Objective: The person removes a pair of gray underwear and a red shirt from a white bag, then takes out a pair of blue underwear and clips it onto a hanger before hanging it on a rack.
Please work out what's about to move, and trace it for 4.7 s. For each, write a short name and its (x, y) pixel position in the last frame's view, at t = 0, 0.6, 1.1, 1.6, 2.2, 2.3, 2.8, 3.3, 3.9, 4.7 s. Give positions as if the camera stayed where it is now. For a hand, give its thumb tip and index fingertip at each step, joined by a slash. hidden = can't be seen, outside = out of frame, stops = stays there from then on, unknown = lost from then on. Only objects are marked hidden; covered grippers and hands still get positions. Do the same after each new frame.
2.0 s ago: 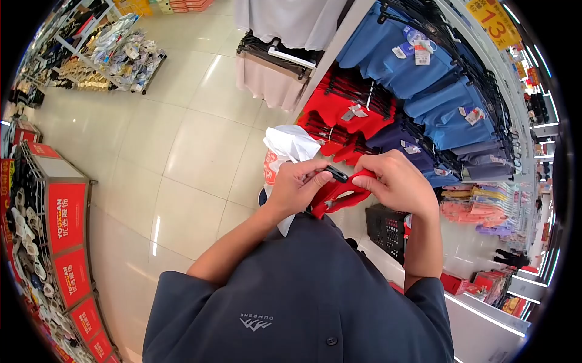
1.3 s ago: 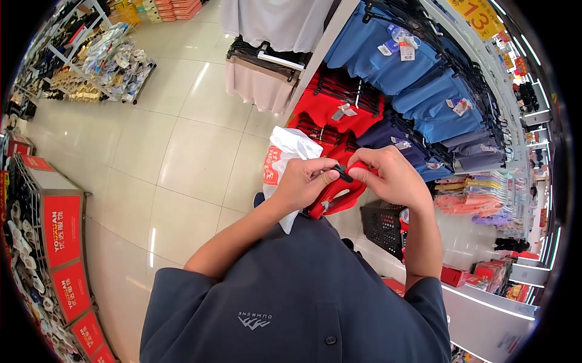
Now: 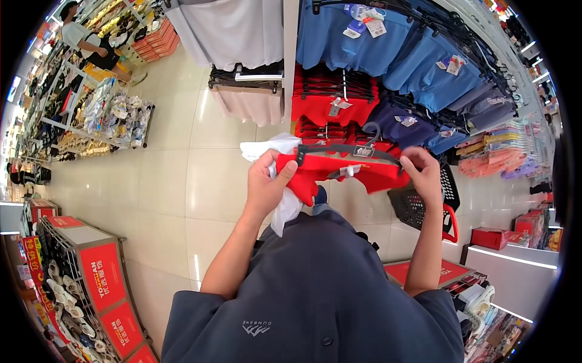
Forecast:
red underwear: (344, 172) (296, 198) (331, 180) (349, 140) (333, 105) (333, 110) stops
black clip hanger: (355, 151) (353, 188) (344, 157) (354, 118) (337, 90) (338, 97) stops
white plastic bag with red print: (277, 168) (270, 172) (279, 158) (278, 150) (293, 152) (298, 149) (319, 130) (361, 164) (379, 146) (425, 127)
light blue underwear with tags: hidden hidden hidden hidden hidden hidden hidden hidden (392, 159) (453, 151)
left hand: (294, 161)/(291, 165) (295, 182)/(291, 183) (295, 163)/(293, 161) (276, 136)/(276, 139) (284, 138)/(288, 142) (288, 136)/(293, 138) (342, 118)/(348, 114) (404, 179)/(411, 178) (402, 130)/(409, 130) (459, 155)/(447, 150)
right hand: (403, 159)/(403, 154) (305, 178)/(308, 176) (374, 146)/(378, 137) (376, 125)/(378, 127) (350, 93)/(352, 95) (352, 95)/(351, 95) (339, 164)/(322, 151) (354, 159)/(351, 135) (388, 174)/(385, 154) (458, 151)/(455, 146)

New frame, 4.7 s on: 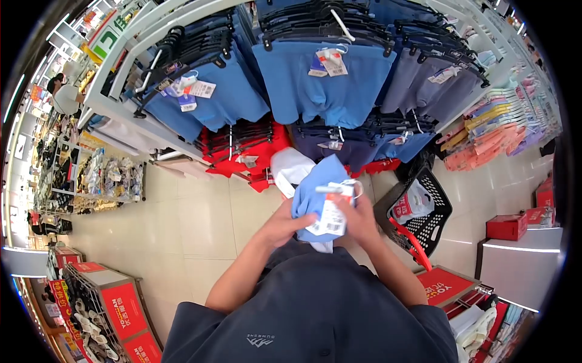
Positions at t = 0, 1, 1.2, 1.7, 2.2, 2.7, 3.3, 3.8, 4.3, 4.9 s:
white plastic bag with red print: (294, 172) (311, 244) (344, 203) (459, 176) (418, 211) (408, 213) stops
light blue underwear with tags: (323, 200) (305, 206) (302, 205) (383, 211) (393, 209) (385, 206) (357, 206) (374, 207) (390, 181) (393, 168)
left hand: (313, 212)/(322, 196) (292, 212)/(307, 202) (290, 213)/(312, 198) (376, 214)/(376, 203) (393, 215)/(387, 207) (386, 213)/(378, 203) (356, 219)/(349, 201) (370, 204)/(366, 193) (392, 182)/(377, 183) (350, 177)/(343, 186)
right hand: (335, 197)/(337, 187) (306, 229)/(307, 219) (365, 207)/(364, 205) (465, 193)/(467, 196) (432, 217)/(433, 221) (415, 234)/(412, 234) (410, 255)/(413, 256) (385, 205)/(374, 187) (391, 177)/(381, 161) (437, 120)/(424, 118)

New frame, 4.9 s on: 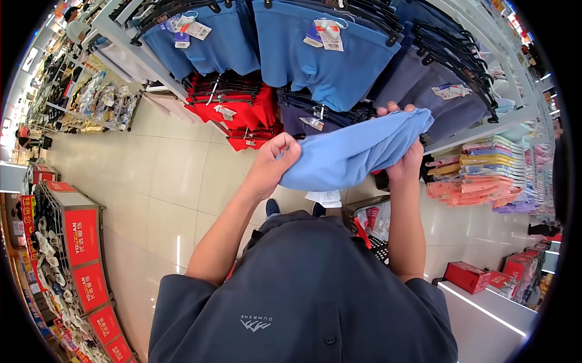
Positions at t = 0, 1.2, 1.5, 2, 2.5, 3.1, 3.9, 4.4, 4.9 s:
light blue underwear with tags: (353, 152) (335, 158) (339, 152) (313, 160) (228, 182) (197, 165) (202, 110) (197, 100) (187, 129)
left hand: (303, 147)/(294, 155) (325, 159)/(321, 154) (300, 157)/(292, 162) (283, 171)/(273, 169) (222, 182)/(218, 175) (180, 139)/(182, 135) (191, 98)/(193, 99) (188, 85)/(197, 83) (178, 125)/(187, 114)
right hand: (421, 122)/(407, 114) (340, 138)/(340, 139) (386, 120)/(381, 123) (363, 125)/(366, 110) (251, 180)/(253, 176) (199, 165)/(205, 162) (205, 102)/(218, 110) (203, 98)/(210, 99) (191, 126)/(199, 124)

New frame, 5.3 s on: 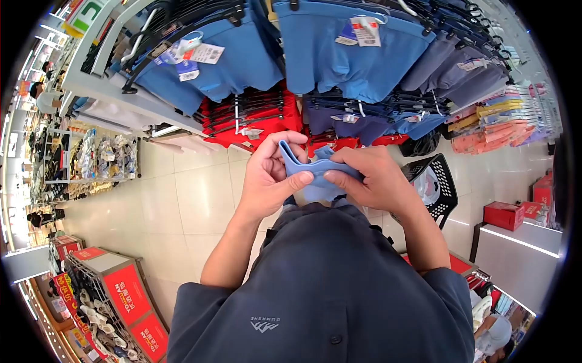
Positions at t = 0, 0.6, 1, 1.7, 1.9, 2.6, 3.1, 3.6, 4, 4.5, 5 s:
light blue underwear with tags: (316, 174) (377, 153) (353, 149) (339, 152) (341, 153) (341, 162) (341, 160) (339, 168) (341, 172) (364, 165) (397, 158)
left hand: (312, 177)/(301, 138) (359, 136)/(357, 135) (336, 126)/(342, 129) (336, 147)/(331, 138) (333, 149)/(326, 138) (338, 161)/(331, 154) (324, 150)/(323, 148) (341, 169)/(341, 168) (352, 172)/(342, 144) (362, 169)/(357, 160) (389, 154)/(384, 145)
right hand: (330, 179)/(337, 169) (392, 156)/(386, 158) (368, 155)/(366, 152) (353, 167)/(353, 154) (354, 164)/(355, 153) (356, 160)/(359, 163) (359, 164)/(356, 157) (356, 178)/(352, 168) (356, 178)/(354, 165) (371, 168)/(373, 156) (404, 154)/(402, 151)

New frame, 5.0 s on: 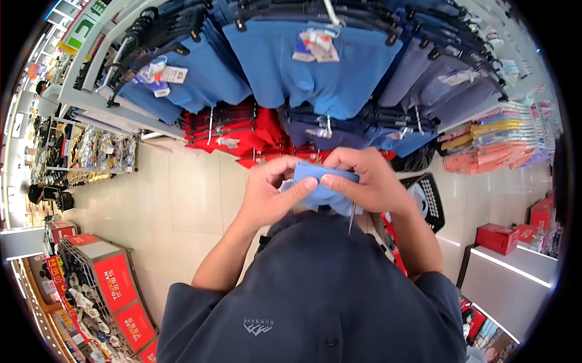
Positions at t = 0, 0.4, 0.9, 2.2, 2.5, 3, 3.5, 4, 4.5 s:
light blue underwear with tags: (322, 185) (328, 172) (293, 202) (143, 207) (146, 208) (241, 225) (271, 240) (299, 254) (271, 241)
black clip hanger: (141, 64) (141, 64) (141, 64) (130, 100) (129, 146) (226, 199) (313, 230) (306, 224) (303, 237)
left hand: (312, 181)/(313, 170) (320, 171)/(313, 163) (287, 191)/(281, 187) (141, 201)/(143, 197) (140, 203)/(143, 196) (239, 220)/(242, 211) (320, 254)/(331, 240) (298, 258)/(304, 250) (269, 242)/(267, 236)
right hand: (326, 182)/(330, 178) (383, 80)/(386, 57) (341, 169)/(331, 155) (156, 123)/(163, 123) (151, 147)/(161, 153) (286, 206)/(290, 188) (290, 242)/(292, 230) (284, 226)/(284, 218) (293, 238)/(293, 235)

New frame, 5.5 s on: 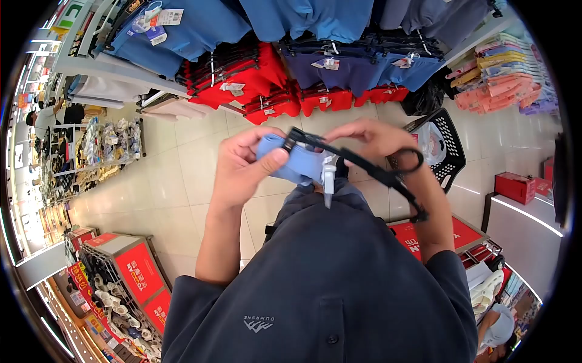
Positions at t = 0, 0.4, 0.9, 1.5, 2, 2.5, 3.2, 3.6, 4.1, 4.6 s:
light blue underwear with tags: (296, 162) (280, 150) (296, 148) (316, 176) (342, 162) (352, 161) (393, 161) (405, 162) (410, 162) (361, 169)
black clip hanger: (368, 165) (312, 105) (287, 105) (293, 146) (299, 142) (309, 151) (358, 154) (376, 159) (380, 161) (328, 155)
left hand: (285, 153)/(283, 136) (216, 124)/(222, 118) (215, 133)/(223, 127) (335, 167)/(327, 146) (311, 153)/(328, 150) (341, 168)/(343, 157) (392, 168)/(390, 159) (407, 160)/(414, 151) (395, 165)/(404, 146) (331, 156)/(349, 149)
right hand: (345, 159)/(329, 147) (338, 166)/(334, 162) (364, 127)/(367, 138) (333, 154)/(347, 156) (361, 170)/(371, 146) (373, 166)/(387, 158) (417, 142)/(415, 124) (406, 165)/(397, 146) (407, 158)/(406, 145) (363, 157)/(365, 144)

